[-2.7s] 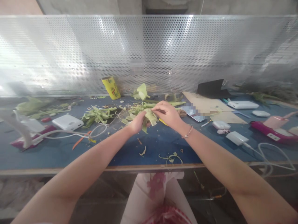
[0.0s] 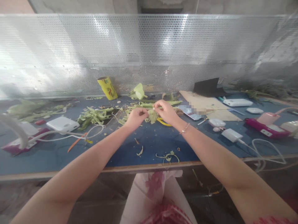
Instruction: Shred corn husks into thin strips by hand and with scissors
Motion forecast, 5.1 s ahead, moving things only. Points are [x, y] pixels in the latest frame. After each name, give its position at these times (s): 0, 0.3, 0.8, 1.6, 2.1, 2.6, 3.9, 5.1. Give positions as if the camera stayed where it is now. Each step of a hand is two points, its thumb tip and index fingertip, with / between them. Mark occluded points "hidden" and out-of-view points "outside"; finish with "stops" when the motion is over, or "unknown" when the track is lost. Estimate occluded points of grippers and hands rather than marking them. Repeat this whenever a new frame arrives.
pale green corn husk: [152, 115] [153, 115] [151, 114] [147, 113] [151, 113] [151, 112] [145, 112] [151, 115]
left hand: [149, 115]/[147, 116] [150, 115]/[148, 116] [148, 112]/[146, 113] [143, 109]/[143, 110] [145, 109]/[145, 110] [144, 108]/[144, 109] [138, 106]/[138, 108] [145, 107]/[143, 115]
right hand: [155, 108]/[157, 110] [156, 106]/[157, 109] [156, 106]/[157, 109] [153, 108]/[153, 110] [158, 105]/[157, 107] [157, 104]/[157, 105] [148, 111]/[149, 106] [154, 109]/[149, 110]

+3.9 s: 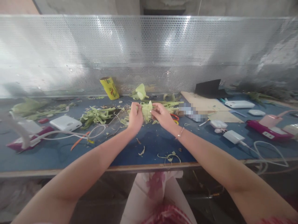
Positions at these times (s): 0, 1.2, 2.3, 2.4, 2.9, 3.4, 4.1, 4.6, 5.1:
pale green corn husk: [147, 112] [153, 115] [155, 112] [156, 111] [152, 114] [152, 113] [156, 111] [155, 111] [152, 112]
left hand: [140, 107]/[140, 108] [147, 107]/[145, 115] [148, 109]/[149, 112] [148, 109]/[149, 112] [147, 109]/[147, 113] [147, 109]/[148, 113] [150, 110]/[150, 114] [147, 109]/[148, 113] [146, 109]/[146, 114]
right hand: [150, 111]/[151, 106] [156, 109]/[151, 110] [162, 103]/[159, 103] [163, 102]/[161, 102] [153, 106]/[158, 113] [155, 106]/[155, 110] [162, 102]/[160, 105] [160, 101]/[160, 108] [155, 107]/[161, 113]

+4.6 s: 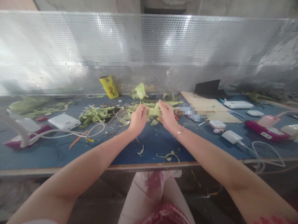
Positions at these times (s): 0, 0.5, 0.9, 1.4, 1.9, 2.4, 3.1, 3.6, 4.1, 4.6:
left hand: [146, 109]/[147, 112] [145, 108]/[145, 113] [145, 108]/[145, 113] [143, 104]/[143, 110] [141, 103]/[141, 109] [144, 103]/[143, 110] [145, 107]/[146, 110] [144, 107]/[145, 108] stops
right hand: [159, 100]/[159, 107] [154, 106]/[160, 113] [155, 110]/[158, 114] [156, 104]/[157, 110] [160, 102]/[158, 107] [159, 104]/[160, 108] [153, 108]/[153, 110] [153, 106]/[152, 108] [155, 104]/[155, 108] [152, 106]/[152, 108]

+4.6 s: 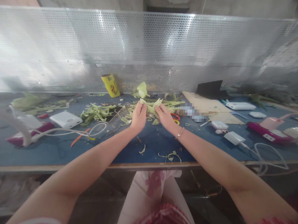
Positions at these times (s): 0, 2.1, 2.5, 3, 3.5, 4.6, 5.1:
pale green corn husk: [151, 109] [156, 107] [150, 112] [148, 112] [150, 111] [156, 112] [157, 111]
left hand: [146, 104]/[147, 108] [154, 112]/[155, 110] [148, 105]/[146, 110] [144, 103]/[143, 109] [148, 104]/[146, 108] [152, 117]/[151, 115] [154, 112]/[151, 116]

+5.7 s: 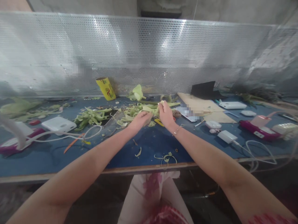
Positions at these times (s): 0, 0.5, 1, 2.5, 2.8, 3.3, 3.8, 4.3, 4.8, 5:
pale green corn husk: [154, 111] [146, 115] [148, 115] [148, 118] [148, 115] [150, 113] [150, 112] [151, 114] [151, 111] [151, 109]
left hand: [153, 113]/[149, 119] [144, 109]/[143, 115] [139, 106]/[142, 111] [140, 108]/[139, 113] [143, 109]/[142, 113] [143, 107]/[141, 112] [143, 109]/[142, 114] [149, 111]/[147, 114] [146, 110]/[144, 114] [146, 110]/[142, 114]
right hand: [159, 104]/[161, 109] [151, 109]/[152, 112] [157, 103]/[156, 108] [150, 108]/[148, 113] [151, 108]/[150, 113] [157, 104]/[155, 110] [157, 103]/[156, 110] [155, 105]/[155, 110] [158, 102]/[158, 109] [158, 102]/[158, 110]

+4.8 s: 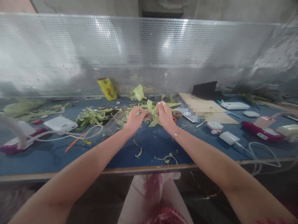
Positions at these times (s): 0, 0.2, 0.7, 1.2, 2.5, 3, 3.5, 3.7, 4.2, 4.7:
right hand: [159, 102]/[158, 110] [159, 102]/[158, 110] [158, 103]/[158, 111] [157, 103]/[158, 112] [153, 107]/[153, 111] [157, 104]/[156, 110] [154, 107]/[153, 112] [155, 106]/[154, 111] [157, 103]/[156, 108] [160, 101]/[159, 108]

